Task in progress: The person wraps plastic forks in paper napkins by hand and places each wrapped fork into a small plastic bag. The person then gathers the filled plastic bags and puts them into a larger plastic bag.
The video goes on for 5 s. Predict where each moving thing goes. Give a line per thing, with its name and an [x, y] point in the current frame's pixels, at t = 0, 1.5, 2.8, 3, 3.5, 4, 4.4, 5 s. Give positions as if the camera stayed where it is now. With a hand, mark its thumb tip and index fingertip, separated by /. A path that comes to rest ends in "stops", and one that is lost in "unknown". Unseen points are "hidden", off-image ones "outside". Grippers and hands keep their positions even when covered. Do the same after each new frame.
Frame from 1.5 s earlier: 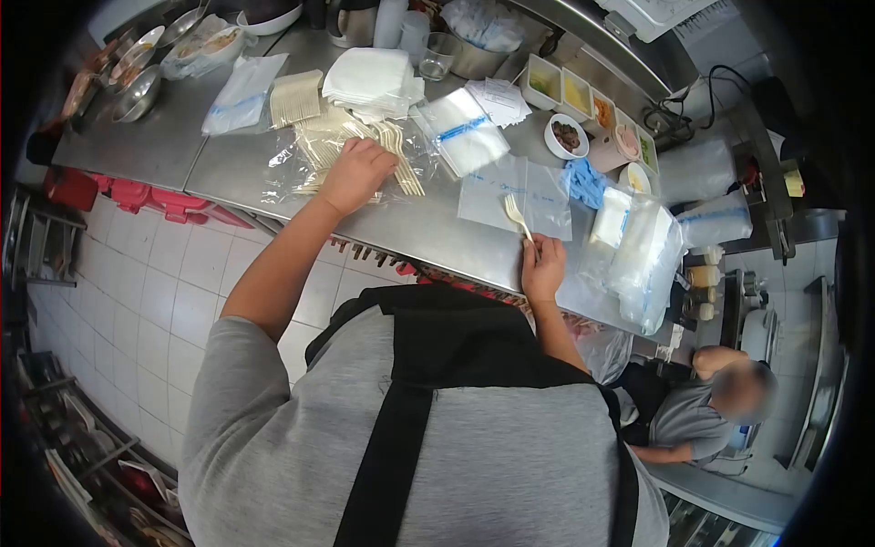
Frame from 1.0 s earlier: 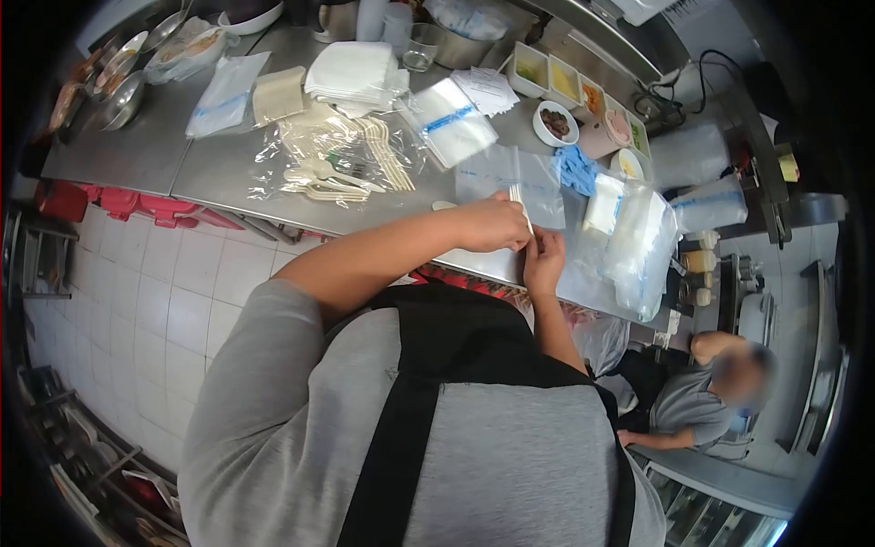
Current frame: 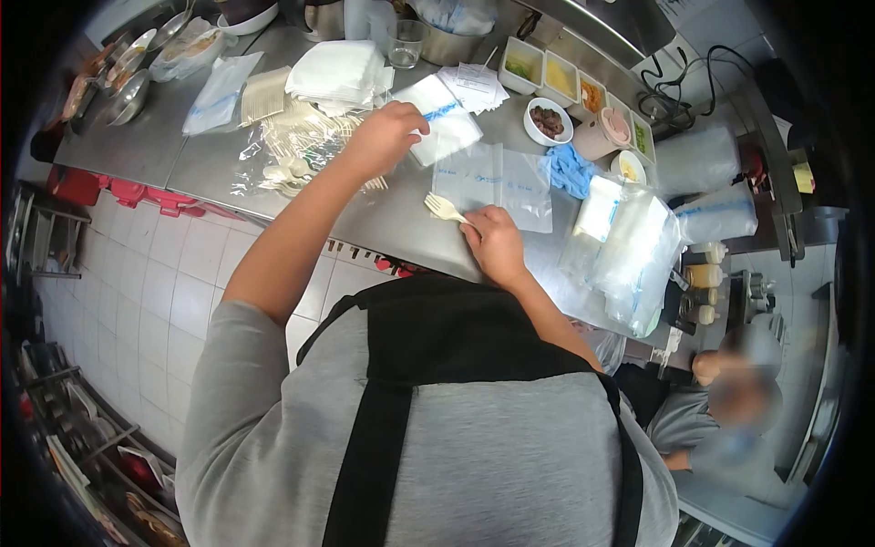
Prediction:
cream plastic fork: [450, 212] [581, 190] hidden hidden [528, 238] [559, 251] hidden hidden
cream plastic spoon: [451, 215] [582, 192] hidden hidden hidden hidden hidden hidden
white paper napkin: [335, 70] [469, 104] [469, 211] [467, 208] [534, 243] [562, 257] [542, 232] [534, 246]
small clear plastic bag with blue print: [492, 186] [492, 186] [492, 186] [492, 186] [502, 143] [500, 146] [488, 173] [482, 191]
left hand: [415, 141]/[421, 131] [454, 147]/[458, 138] [448, 196]/[447, 178] [450, 192]/[446, 180] [551, 173]/[555, 165] [542, 175]/[539, 155] [529, 203]/[524, 204] [529, 227]/[515, 226]
right hand: [465, 230]/[468, 221] [583, 212]/[584, 206] [481, 202]/[489, 200] [482, 198]/[485, 189] [546, 247]/[555, 214] [571, 261]/[583, 235] [552, 229]/[552, 219] [534, 238]/[541, 232]

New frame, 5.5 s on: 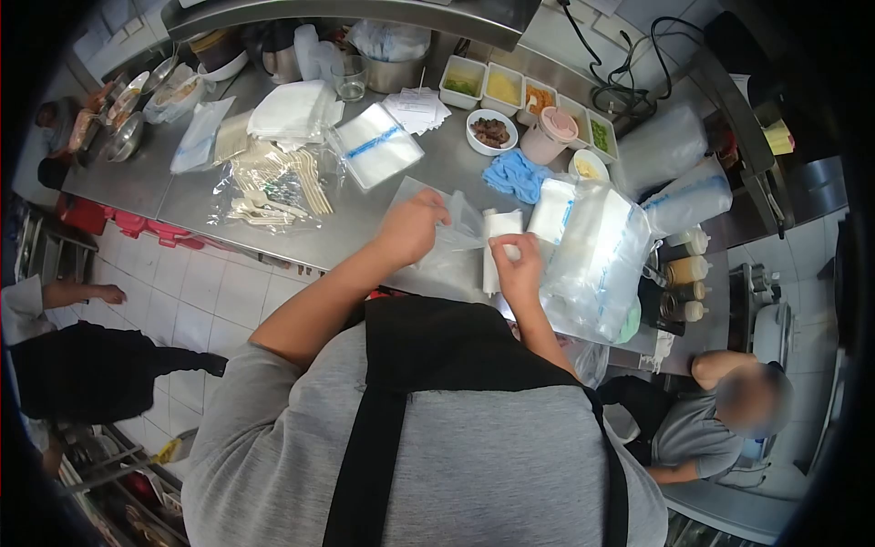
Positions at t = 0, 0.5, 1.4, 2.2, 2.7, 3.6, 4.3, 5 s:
white paper napkin: [499, 246] [472, 272] [444, 200] [421, 249] [414, 233] [493, 218] [521, 214] [544, 210]
small clear plastic bag with blue print: [440, 219] [444, 201] [454, 201] [442, 235] [441, 233] [514, 238] [537, 236] [554, 227]
left hand: [428, 223]/[445, 217] [450, 244]/[481, 210] [494, 278]/[516, 263] [413, 195]/[412, 193] [405, 201]/[407, 196] [506, 183]/[515, 171] [399, 227]/[396, 221] [259, 202]/[253, 188]
right hand: [496, 246]/[502, 245] [466, 261]/[464, 241] [441, 224]/[441, 192] [430, 252]/[415, 240] [428, 261]/[415, 248] [531, 219]/[526, 205] [492, 174]/[488, 167] [358, 184]/[358, 178]

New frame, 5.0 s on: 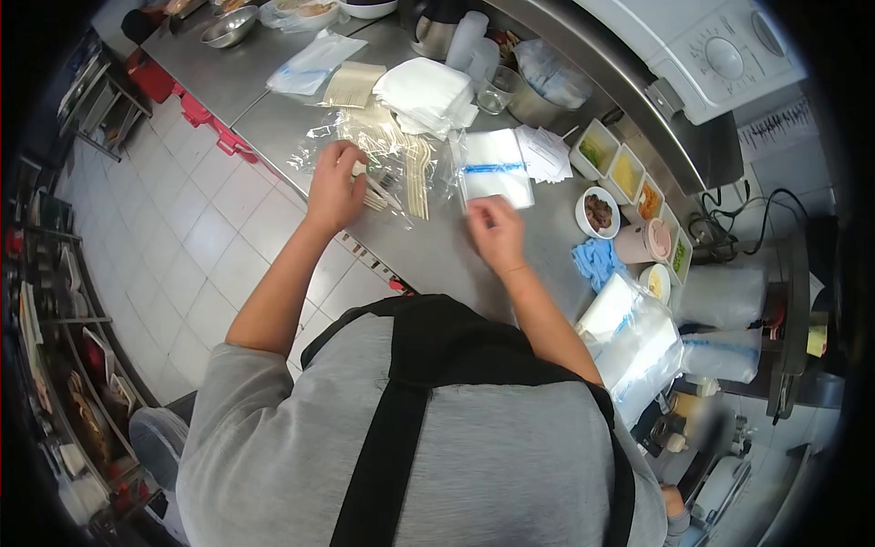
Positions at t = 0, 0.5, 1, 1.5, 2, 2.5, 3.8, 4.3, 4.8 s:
cream plastic fork: hidden hidden [427, 170] [444, 170] [542, 274] [544, 276] [551, 279] [548, 279] [589, 281]
cream plastic spoon: hidden hidden hidden hidden [482, 256] [515, 291] [551, 282] [549, 282] [590, 284]
white paper napkin: [424, 90] [424, 90] [424, 90] [424, 90] [424, 90] [424, 90] [424, 90] [430, 86] [519, 121]
left hand: [362, 176]/[364, 160] [355, 192]/[352, 165] [353, 193]/[352, 170] [389, 202]/[393, 201] [495, 288]/[501, 287] [514, 266]/[527, 266] [421, 101]/[436, 91] [402, 97]/[407, 92] [520, 162]/[522, 157]
right hand: [472, 212]/[473, 206] [430, 197]/[439, 188] [429, 200]/[437, 198] [443, 198]/[450, 198] [545, 306]/[554, 297] [541, 296]/[547, 291] [546, 300]/[550, 298] [546, 300]/[549, 296] [580, 302]/[584, 302]

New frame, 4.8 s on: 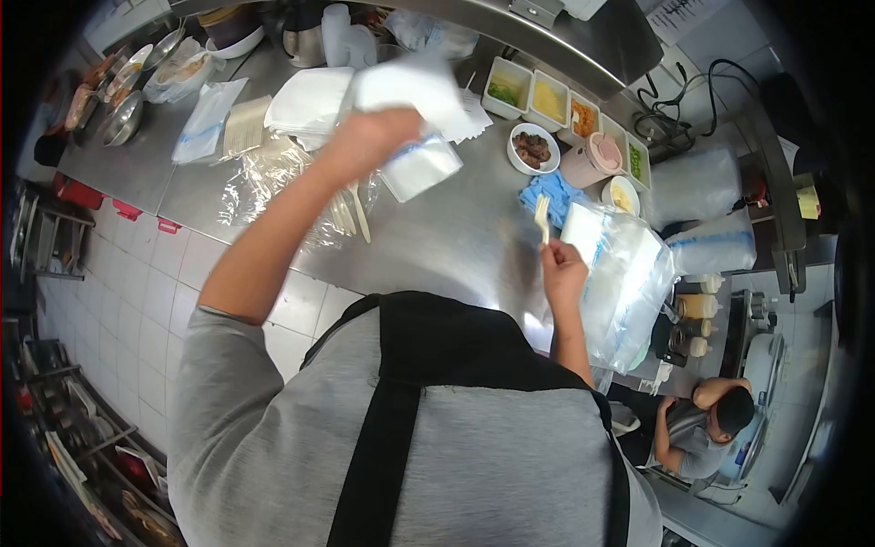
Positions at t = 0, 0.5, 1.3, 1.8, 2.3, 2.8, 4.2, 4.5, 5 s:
cream plastic fork: [544, 223] [479, 236] hidden hidden hidden hidden hidden hidden hidden
cream plastic spoon: [545, 226] [481, 239] hidden hidden hidden hidden hidden hidden hidden
white paper napkin: [407, 93] [463, 261] [485, 246] [500, 256] [528, 274] [517, 259] [394, 171] [403, 137] [488, 126]
small clear plastic bag with blue print: hidden hidden [411, 151] [411, 151] [411, 151] [414, 149] [370, 171] [387, 164] [378, 160]
left hand: [415, 137]/[417, 130] [431, 292]/[446, 282] [476, 231]/[480, 219] [499, 232]/[507, 221] [539, 204]/[544, 190] [423, 153]/[418, 149] [367, 158]/[359, 154] [351, 138]/[345, 143] [319, 147]/[340, 129]
right hand: [543, 247]/[548, 245] [492, 261]/[493, 249] [495, 251]/[504, 245] [508, 254]/[511, 241] [538, 279]/[547, 267] [527, 264]/[534, 252] [388, 179]/[391, 161] [411, 154]/[417, 153] [481, 143]/[481, 129]

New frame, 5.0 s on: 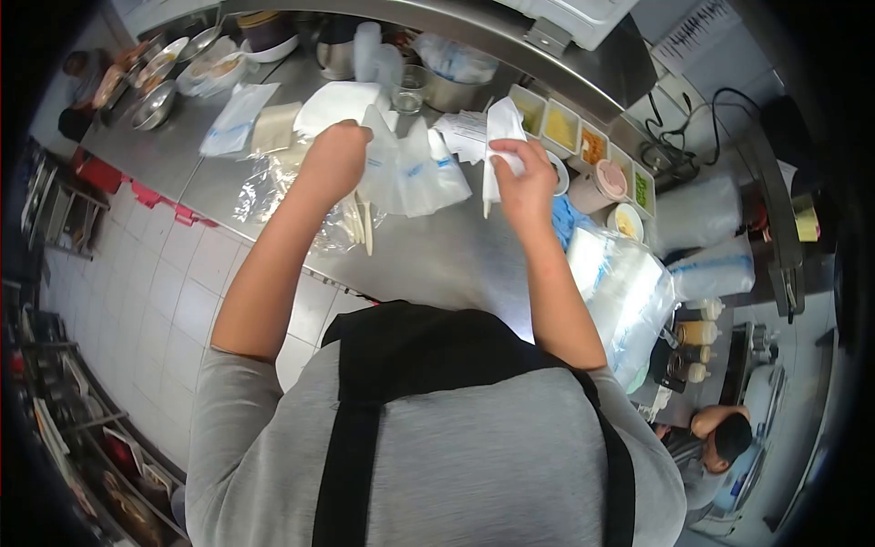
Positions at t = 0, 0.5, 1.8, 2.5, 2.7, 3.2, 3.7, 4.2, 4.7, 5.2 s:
white paper napkin: [502, 148] [548, 227] [558, 301] [544, 263] [546, 250] [498, 275] [468, 310] [473, 310] [471, 301] [458, 291]
small clear plastic bag with blue print: [399, 170] [433, 186] [474, 220] [539, 246] [548, 253] [511, 278] [489, 303] [484, 309] [479, 302] [479, 284]
small clear plastic bag with blue print: [429, 178] [415, 188] [420, 200] stops
left hand: [346, 153]/[367, 138] [498, 240]/[518, 230] [516, 221]/[544, 223] [538, 314]/[565, 292] [544, 327]/[583, 310] [520, 247]/[529, 195] [474, 244]/[475, 236] [458, 268]/[476, 254] [460, 246]/[463, 245] [468, 250]/[470, 241]
right hand: [495, 160]/[495, 147] [546, 246]/[544, 226] [559, 320]/[560, 302] [537, 292]/[540, 273] [534, 271]/[551, 248] [505, 292]/[499, 268] [496, 314]/[484, 304] [486, 334]/[476, 314] [477, 328]/[469, 316] [473, 325]/[464, 307]

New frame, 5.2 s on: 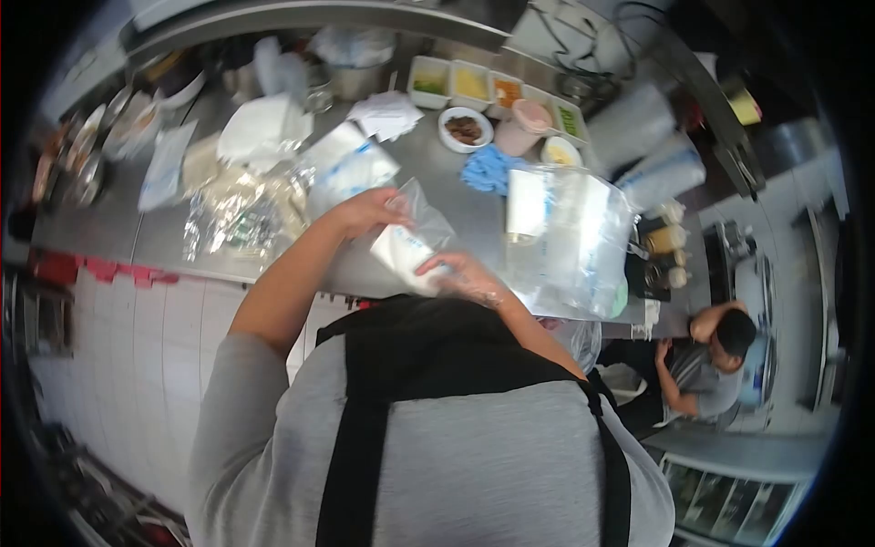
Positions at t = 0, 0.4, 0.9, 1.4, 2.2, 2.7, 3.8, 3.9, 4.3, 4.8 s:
white paper napkin: [409, 258] [398, 259] [386, 267] [395, 231] [514, 201] stops
small clear plastic bag with blue print: [429, 249] [417, 250] [416, 259] [419, 229] [523, 226] stops
left hand: [408, 218]/[407, 209] [396, 210]/[397, 201] [393, 225]/[397, 219] [374, 207]/[376, 199] [401, 180]/[399, 169] [255, 160]/[259, 148] [240, 152]/[244, 143] [241, 153]/[244, 143] [240, 149]/[244, 141] [255, 105]/[253, 99]
right hand: [434, 287]/[420, 273] [428, 292]/[408, 272] [421, 301]/[391, 283] [543, 275]/[553, 234] [547, 193]/[548, 168] [461, 203]/[468, 175] [409, 243]/[409, 228] [409, 242]/[409, 229] [410, 242]/[411, 229] [424, 236]/[422, 224]

